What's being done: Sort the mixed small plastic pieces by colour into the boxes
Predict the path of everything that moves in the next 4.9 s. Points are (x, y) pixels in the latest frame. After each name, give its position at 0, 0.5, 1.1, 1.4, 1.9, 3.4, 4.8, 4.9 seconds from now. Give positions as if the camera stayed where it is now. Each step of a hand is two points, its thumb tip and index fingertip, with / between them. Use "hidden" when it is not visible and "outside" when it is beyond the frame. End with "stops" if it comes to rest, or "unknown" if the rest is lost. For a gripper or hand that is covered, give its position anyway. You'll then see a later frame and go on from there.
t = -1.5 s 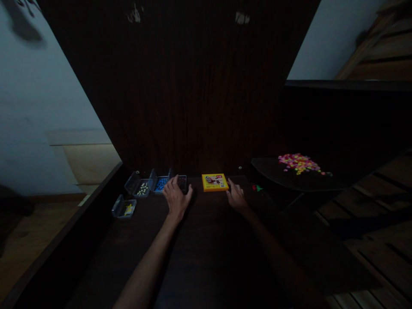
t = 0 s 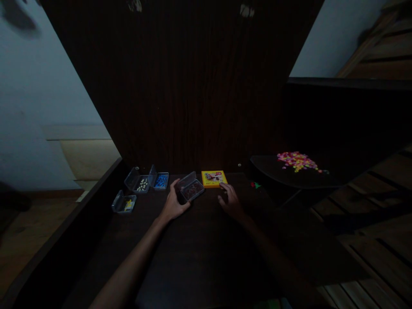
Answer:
clear plastic box of brown pieces: (192, 190) (198, 204) (196, 207) (198, 206) (198, 206) (199, 207) (213, 180) (214, 179)
left hand: (190, 200)/(180, 179) (189, 215)/(193, 191) (192, 215)/(197, 201) (193, 215)/(199, 206) (193, 216)/(198, 206) (194, 215)/(198, 206) (187, 203)/(188, 191) (187, 203)/(188, 192)
right hand: (220, 197)/(220, 183) (205, 216)/(207, 187) (204, 215)/(199, 203) (205, 215)/(199, 207) (205, 215)/(200, 208) (206, 215)/(199, 208) (216, 185)/(213, 173) (217, 183)/(213, 174)

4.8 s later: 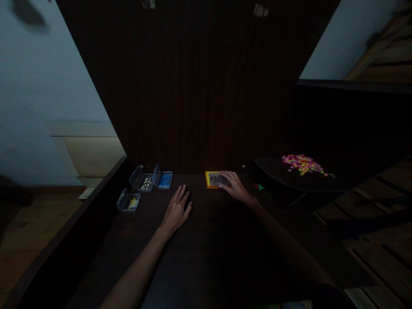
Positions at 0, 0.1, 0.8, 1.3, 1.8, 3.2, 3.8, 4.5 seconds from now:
clear plastic box of blue pieces: (165, 180) (165, 180) (165, 180) (165, 180) (165, 181) (194, 193) (203, 206) (202, 207)
left hand: (191, 203)/(192, 191) (190, 203)/(191, 192) (191, 203)/(191, 195) (188, 199)/(185, 187) (170, 185)/(154, 172) (187, 203)/(191, 193) (194, 216)/(202, 210) (196, 217)/(203, 204)
right hand: (220, 185)/(218, 174) (220, 184)/(217, 175) (219, 179)/(217, 170) (215, 195)/(214, 180) (209, 210)/(207, 195) (210, 210)/(207, 194) (205, 216)/(201, 198) (205, 214)/(199, 203)

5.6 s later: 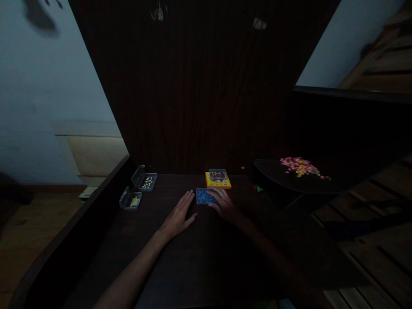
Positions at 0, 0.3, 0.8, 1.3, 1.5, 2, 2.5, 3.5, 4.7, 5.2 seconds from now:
clear plastic box of blue pieces: (205, 197) (216, 176) (217, 173) stops
clear plastic box of white pieces: (148, 182) (148, 182) (148, 182) (148, 182) (148, 182) (148, 182) (148, 182) (148, 182) (153, 181) (185, 190)
left hand: (195, 214)/(195, 194) (194, 212)/(196, 199) (191, 207)/(190, 213) (189, 206)/(193, 202) (190, 207)/(193, 201) (191, 207)/(193, 201) (191, 207)/(194, 201) (191, 207)/(193, 201) (154, 182)/(141, 165) (179, 198)/(180, 178)
right hand: (210, 203)/(206, 192) (219, 182)/(216, 173) (222, 178)/(217, 170) (221, 177)/(218, 170) (221, 178)/(217, 169) (221, 178)/(217, 169) (221, 178)/(218, 169) (221, 178)/(218, 169) (207, 215)/(201, 203) (207, 214)/(204, 199)

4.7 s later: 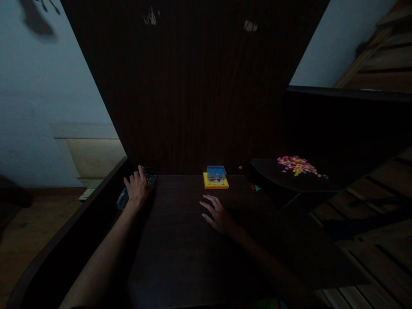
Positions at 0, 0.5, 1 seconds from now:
clear plastic box of white pieces: (149, 182) (180, 191) (195, 206)
left hand: (152, 183)/(139, 167) (177, 199)/(177, 178) (190, 214)/(194, 193)
right hand: (204, 215)/(199, 203) (205, 214)/(201, 199) (203, 215)/(204, 192)

